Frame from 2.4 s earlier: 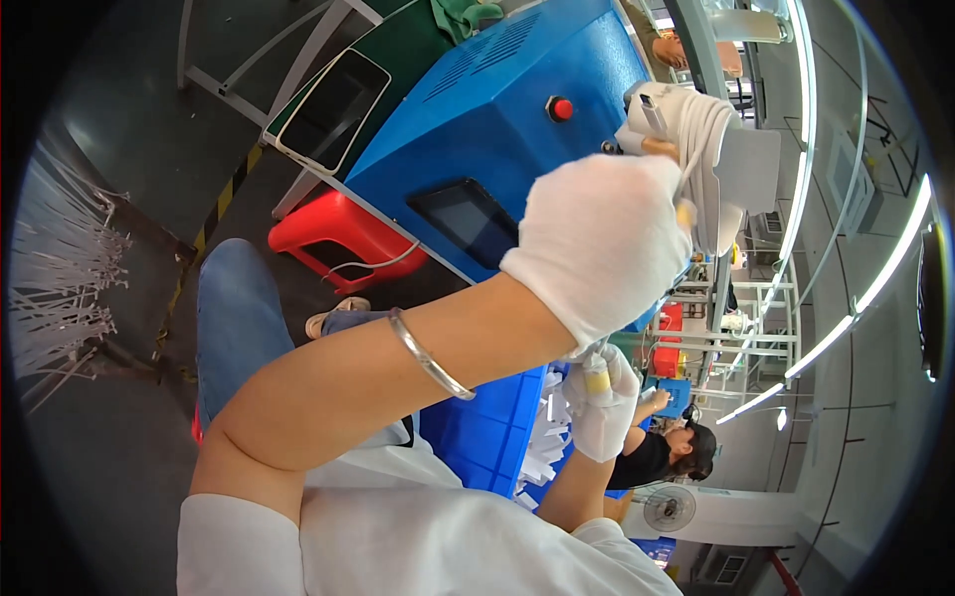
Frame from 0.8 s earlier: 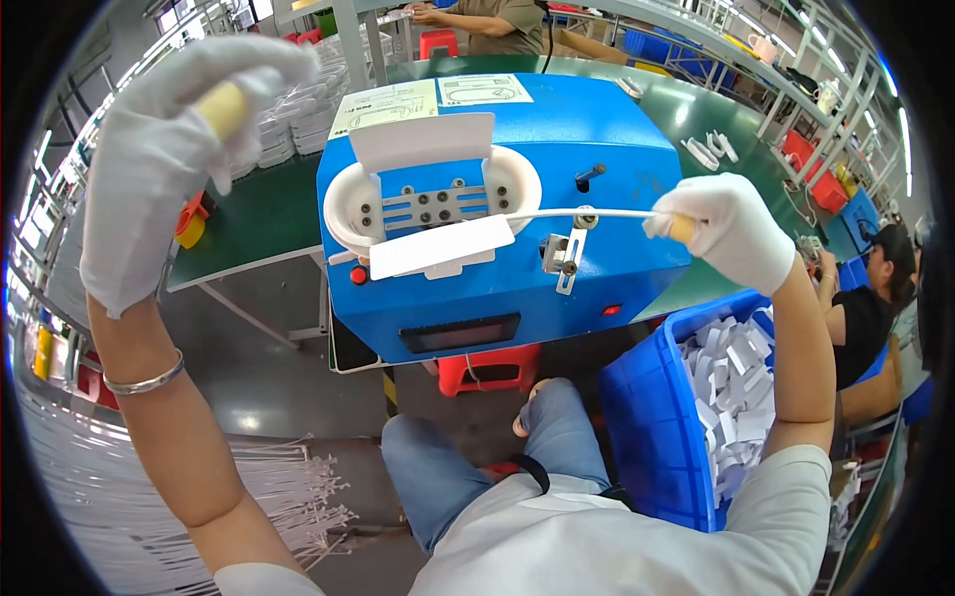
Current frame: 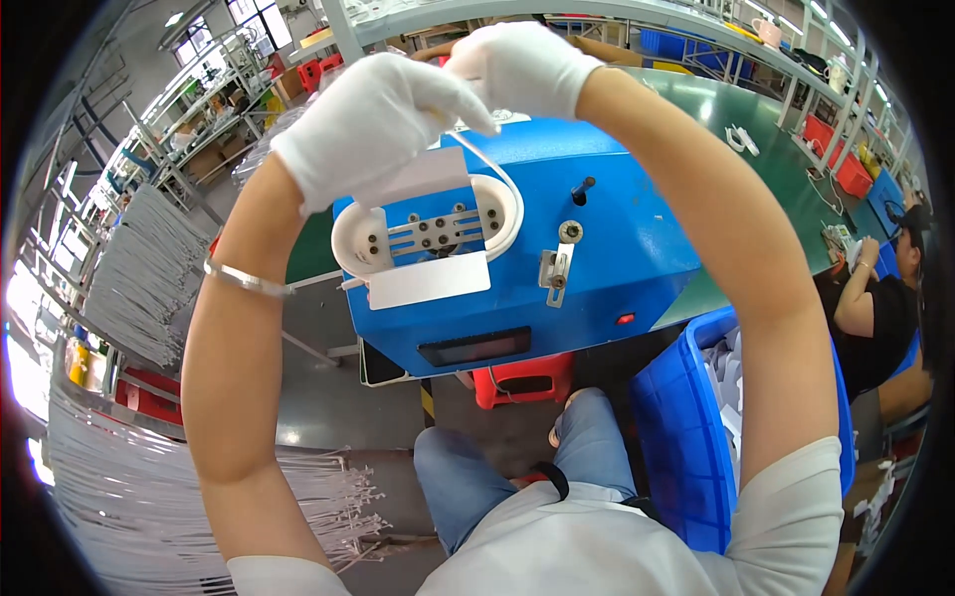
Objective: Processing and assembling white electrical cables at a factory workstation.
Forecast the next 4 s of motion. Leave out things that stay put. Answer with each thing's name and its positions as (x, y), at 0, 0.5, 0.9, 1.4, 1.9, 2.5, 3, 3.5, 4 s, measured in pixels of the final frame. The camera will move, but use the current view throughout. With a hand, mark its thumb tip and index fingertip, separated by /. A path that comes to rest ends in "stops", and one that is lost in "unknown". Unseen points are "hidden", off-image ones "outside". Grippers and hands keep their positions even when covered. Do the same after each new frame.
white cable: (509, 209) (517, 209) (360, 245) (525, 213) (419, 197) (392, 236) (378, 231) (417, 254) (532, 493)
white cardboard cable sleeve: (424, 232) (424, 232) (427, 232) (445, 230) (434, 233) (439, 226) (443, 216) (437, 273) (541, 503)
left hand: (441, 125)/(475, 123) (347, 190)/(364, 173) (341, 211)/(354, 198) (388, 203)/(395, 183) (400, 200)/(396, 170) (344, 197)/(329, 156) (364, 281)/(342, 246) (429, 550)/(445, 270) (512, 481)/(521, 465)
right hand: (471, 90)/(463, 82) (447, 88)/(434, 79) (495, 200)/(458, 175) (437, 138)/(445, 152) (446, 180)/(437, 171) (465, 178)/(461, 158) (454, 179)/(462, 167) (519, 172)/(499, 157) (549, 470)/(544, 459)

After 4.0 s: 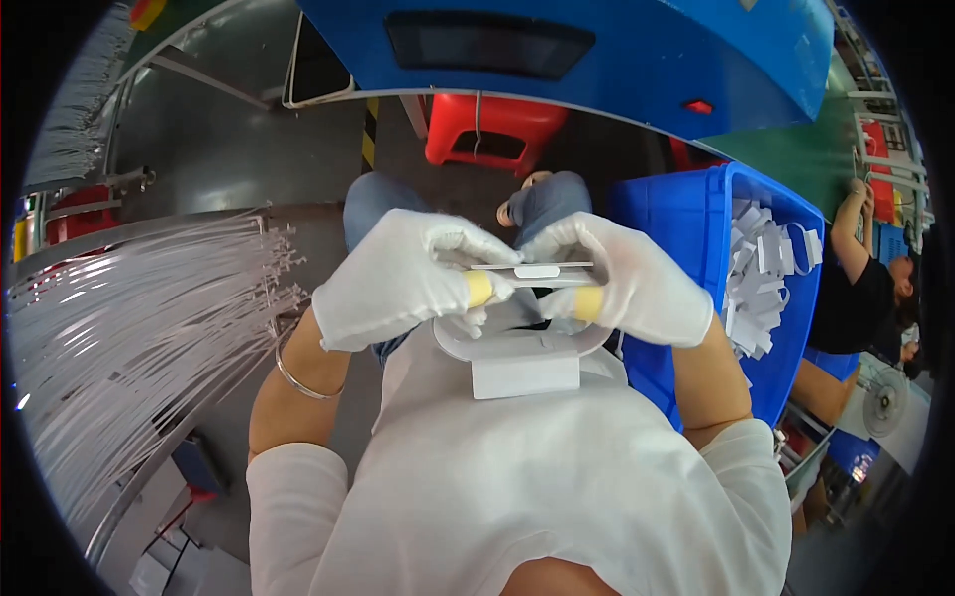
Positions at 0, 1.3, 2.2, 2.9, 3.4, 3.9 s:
white cable: (522, 310) (528, 340) (531, 361) (564, 261) (567, 216) (562, 224)
white cardboard cable sleeve: (525, 325) (544, 333) (540, 355) (577, 264) (557, 218) (557, 222)
left hand: (499, 286)/(511, 260) (503, 285)/(509, 285) (515, 322)/(519, 307) (516, 180)/(540, 180) (604, 254)/(586, 202) (594, 248)/(581, 218)
right hand: (554, 280)/(546, 260) (575, 276)/(570, 263) (559, 322)/(559, 313) (570, 240)/(564, 236) (578, 220)/(561, 236) (571, 246)/(554, 236)

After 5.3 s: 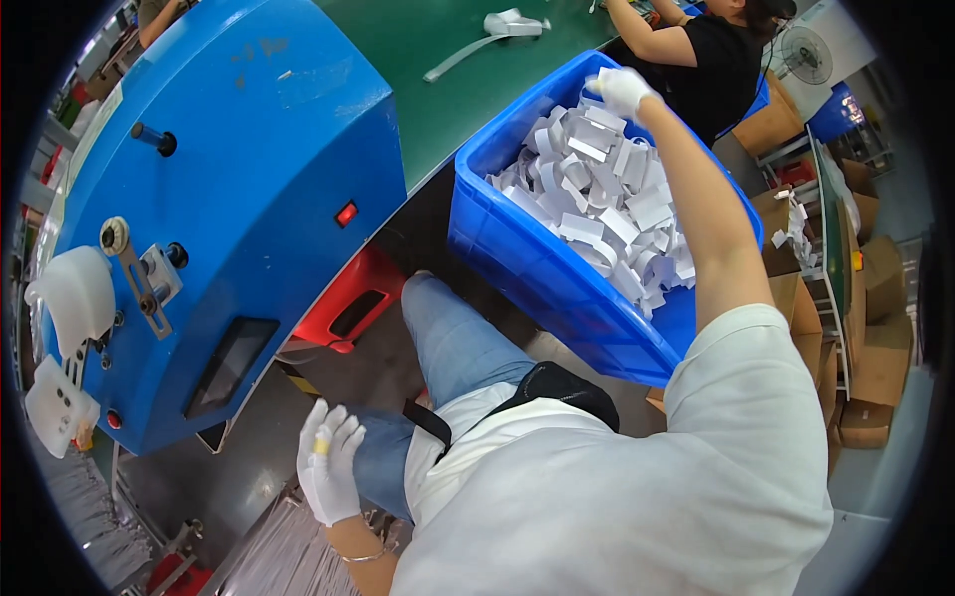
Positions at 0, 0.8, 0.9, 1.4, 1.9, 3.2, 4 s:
white cardboard cable sleeve: hidden (152, 356) (61, 402) (56, 377) (64, 364) (74, 383) (74, 383)
white cable: hidden (39, 296) (39, 296) (39, 296) (39, 296) (442, 153) (410, 428)
left hand: (322, 428)/(323, 404) (160, 346)/(103, 290) unknown
right hand: (590, 95)/(594, 87) (181, 157)/(99, 171) unknown

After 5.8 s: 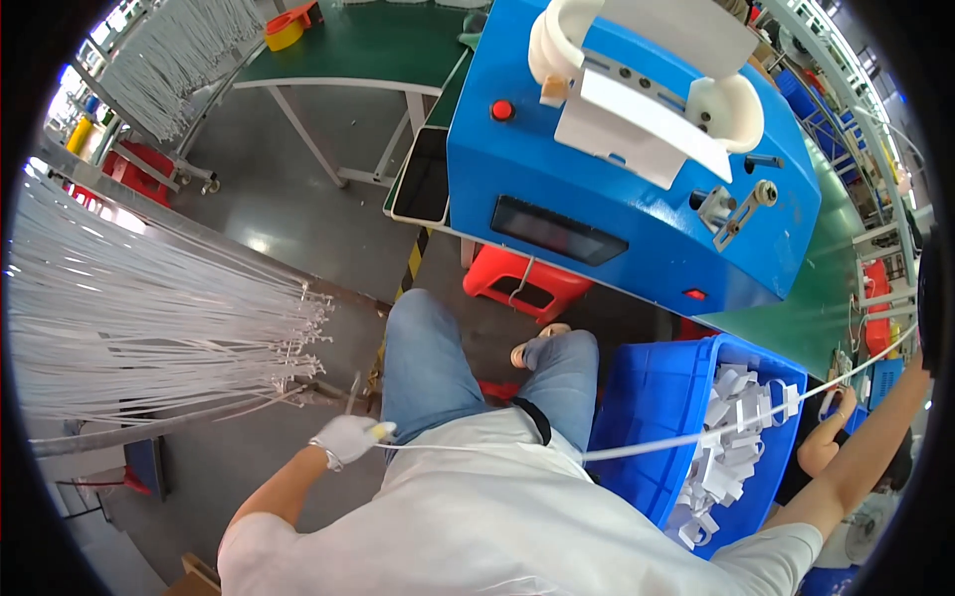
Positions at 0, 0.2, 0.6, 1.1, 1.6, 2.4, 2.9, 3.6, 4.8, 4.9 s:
white cable: (642, 448) (627, 468) (602, 212) (587, 408) (649, 407) (699, 410) (796, 269) (737, 199) (693, 126) (694, 124)
left hand: (387, 430)/(381, 431) (446, 394)/(466, 379) (458, 135)/(474, 132) (538, 43)/(535, 49) (537, 77)/(524, 74) (423, 334)/(441, 316) (540, 425)/(556, 403) (507, 398)/(516, 385) outside/(727, 24) outside/(720, 24)

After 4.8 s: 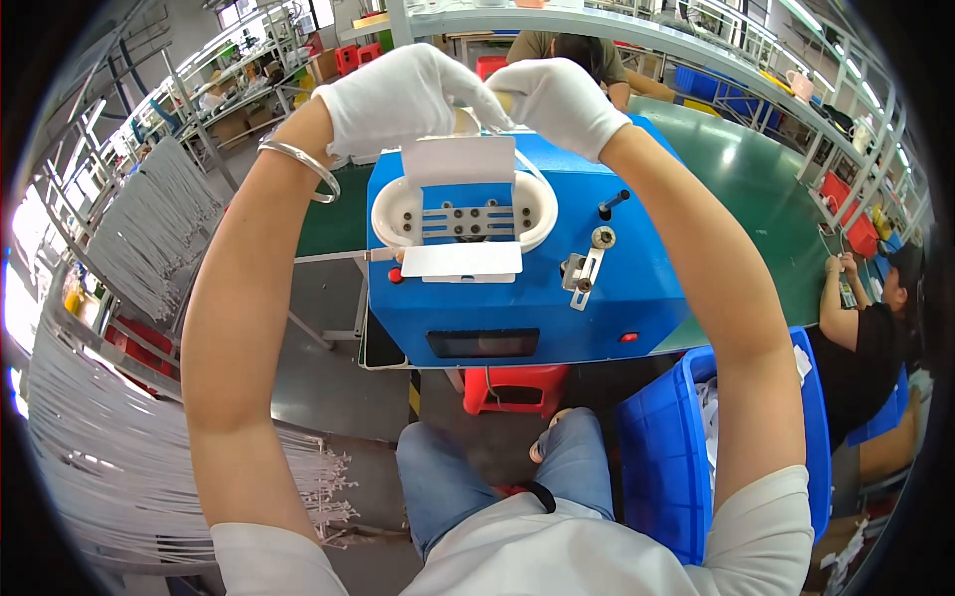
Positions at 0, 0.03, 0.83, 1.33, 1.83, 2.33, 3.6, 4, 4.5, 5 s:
white cardboard cable sleeve: (461, 212) (461, 212) (465, 219) (472, 216) (480, 209) (757, 281) stops
white cable: (543, 206) (542, 204) (554, 210) (480, 180) (482, 176) (752, 282) stops
white cardboard cable sleeve: hidden hidden hidden hidden hidden hidden hidden hidden (676, 360) (472, 217)
left hand: (467, 120)/(498, 122) (463, 124)/(494, 126) (408, 185)/(426, 163) (428, 176)/(432, 136) (427, 184)/(431, 163) (374, 207)/(380, 184) (428, 375)/(420, 299) (470, 349)/(464, 307) (628, 355)/(620, 287) (388, 202)/(393, 182)
right hand: (504, 97)/(490, 94) (499, 100)/(484, 95) (486, 162)/(484, 156) (478, 165)/(467, 156) (484, 170)/(467, 158) (491, 127)/(480, 149) (776, 316)/(776, 305) (749, 402)/(751, 398) (727, 298)/(731, 291) (558, 199)/(550, 183)

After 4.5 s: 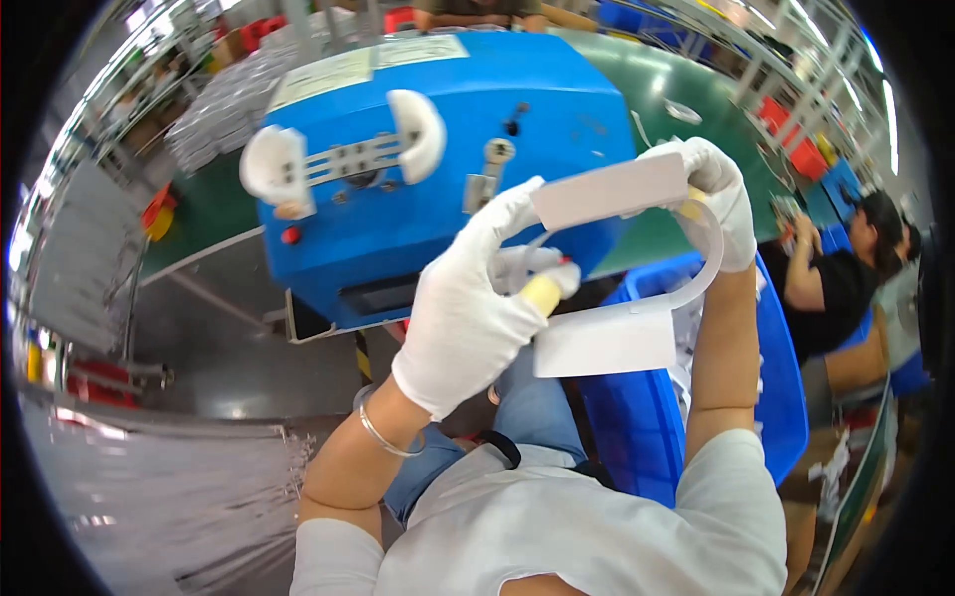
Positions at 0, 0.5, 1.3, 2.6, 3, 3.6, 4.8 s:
white cardboard cable sleeve: (615, 268) (350, 145) (360, 142) stops
white cable: hidden hidden hidden (203, 250) (344, 386) (433, 248) (580, 313)
left hand: (555, 267)/(534, 194) (265, 148)/(269, 127) (206, 294)/(196, 286) (530, 423)/(495, 413) (95, 456)/(112, 440) (262, 237)/(315, 238) (293, 212)/(249, 190)
right hand: (664, 196)/(667, 188) (444, 105)/(439, 94) (465, 64)/(454, 43) (212, 344)/(245, 333) (681, 229)/(619, 239) (593, 250)/(593, 268) (667, 101)/(662, 106)

